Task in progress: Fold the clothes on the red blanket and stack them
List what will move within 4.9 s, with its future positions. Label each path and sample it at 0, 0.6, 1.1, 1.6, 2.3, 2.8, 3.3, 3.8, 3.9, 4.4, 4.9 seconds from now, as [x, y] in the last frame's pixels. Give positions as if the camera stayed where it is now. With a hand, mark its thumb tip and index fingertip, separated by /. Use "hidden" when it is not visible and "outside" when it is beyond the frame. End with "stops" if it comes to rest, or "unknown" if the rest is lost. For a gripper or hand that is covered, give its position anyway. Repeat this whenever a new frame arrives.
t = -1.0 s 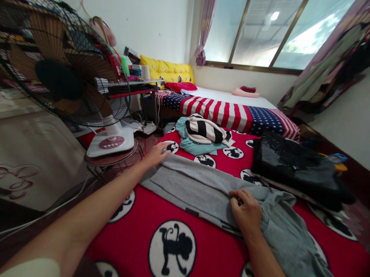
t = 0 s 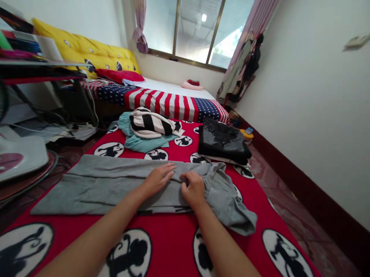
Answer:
right hand: [186, 182]/[181, 178] [226, 165]/[228, 160] [224, 168]/[226, 168] [230, 168]/[233, 170] [228, 171]/[225, 172] [230, 171]/[226, 172] [223, 177]/[217, 166] [241, 178]/[234, 174] [236, 174]/[231, 169] [228, 167]/[227, 168] [224, 180]/[223, 179]

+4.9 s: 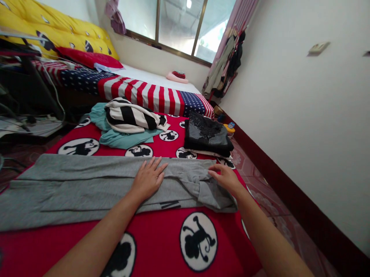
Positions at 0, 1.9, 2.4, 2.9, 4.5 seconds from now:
left hand: [163, 173]/[168, 164] [84, 196]/[87, 194] [71, 185]/[70, 175] unknown
right hand: [209, 172]/[208, 171] [202, 191]/[197, 187] [207, 184]/[202, 178] [209, 173]/[206, 173] [213, 163]/[213, 166]

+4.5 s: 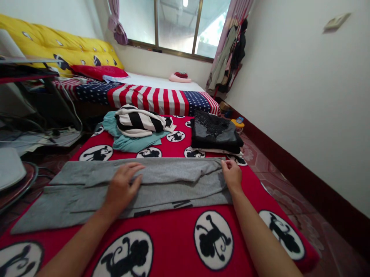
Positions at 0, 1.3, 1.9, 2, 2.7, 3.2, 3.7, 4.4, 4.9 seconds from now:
gray long-sleeve shirt with black lettering: [142, 187] [140, 186] [151, 186] [153, 184] [157, 187] [157, 188] [157, 187] [159, 185] [148, 186]
left hand: [140, 175]/[144, 167] [191, 182]/[193, 182] [186, 179]/[188, 174] [176, 177]/[177, 168] [125, 170]/[123, 159] [155, 168]/[150, 158] [150, 179]/[152, 164] [109, 186]/[104, 171] [87, 184]/[88, 173]
right hand: [223, 161]/[223, 164] [221, 162]/[221, 166] [197, 163]/[197, 157] [183, 171]/[182, 164] [176, 180]/[174, 170] [166, 171]/[169, 161] [181, 170]/[187, 158] [190, 175]/[191, 163] [187, 174]/[190, 163]

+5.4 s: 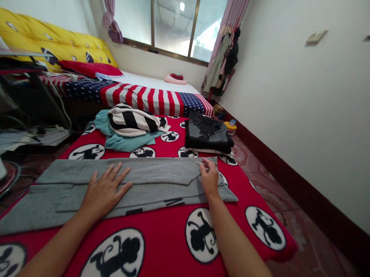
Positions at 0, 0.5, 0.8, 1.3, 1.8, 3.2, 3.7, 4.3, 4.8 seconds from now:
gray long-sleeve shirt with black lettering: [136, 185] [132, 184] [131, 187] [132, 187] [132, 186] [143, 185] [150, 183] [151, 184] [176, 182]
left hand: [130, 183]/[131, 168] [170, 195]/[181, 182] [192, 189]/[196, 182] [191, 190]/[196, 184] [166, 175]/[164, 163] [127, 180]/[122, 168] [72, 176]/[44, 167] [70, 171]/[60, 170] [158, 179]/[159, 168]
right hand: [202, 164]/[202, 158] [207, 165]/[209, 163] [209, 165]/[211, 165] [213, 162]/[218, 159] [186, 170]/[186, 165] [178, 173]/[183, 162] [180, 173]/[183, 163] stops

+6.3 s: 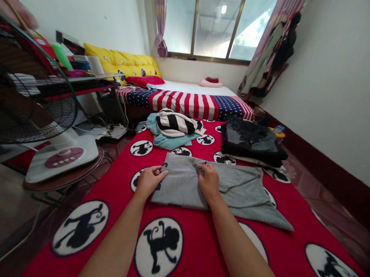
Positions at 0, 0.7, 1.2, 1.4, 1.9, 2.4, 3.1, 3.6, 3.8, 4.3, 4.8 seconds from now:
gray long-sleeve shirt with black lettering: [211, 187] [211, 190] [220, 187] [222, 188] [224, 189] [231, 189] [228, 190] [229, 190] [230, 187] [221, 184] [213, 181]
left hand: [167, 172]/[162, 169] [167, 170]/[163, 168] [173, 174]/[169, 172] [173, 174]/[169, 172] [184, 175]/[185, 172] [221, 189]/[211, 168] [206, 177]/[201, 162] [199, 168]/[194, 160] [197, 164]/[205, 169] [178, 151]/[191, 154] [151, 144]/[161, 143]
right hand: [202, 172]/[196, 166] [199, 172]/[198, 165] [239, 176]/[237, 169] [247, 178]/[246, 170] [252, 181]/[250, 174] [255, 176]/[260, 166] [242, 180]/[246, 171] [207, 187]/[214, 173] [205, 178]/[214, 174] unknown

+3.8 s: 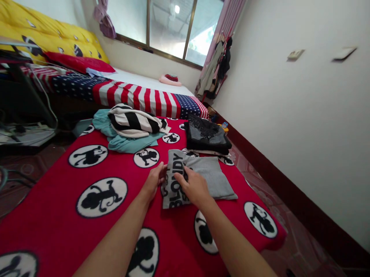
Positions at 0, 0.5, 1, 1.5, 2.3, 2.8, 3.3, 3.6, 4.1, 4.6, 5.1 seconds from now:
gray long-sleeve shirt with black lettering: [197, 178] [189, 177] [182, 176] [183, 186] [185, 186] [185, 185] [186, 184] [185, 184] [186, 182] [187, 184] [190, 183]
left hand: [166, 163]/[174, 166] [144, 153]/[158, 154] [106, 149]/[120, 147] [184, 169]/[189, 162] [190, 185]/[189, 172] [186, 184]/[182, 170] [174, 168]/[168, 160] [171, 165]/[165, 157] [169, 167]/[168, 159] [148, 208]/[154, 202] [153, 202]/[157, 204]

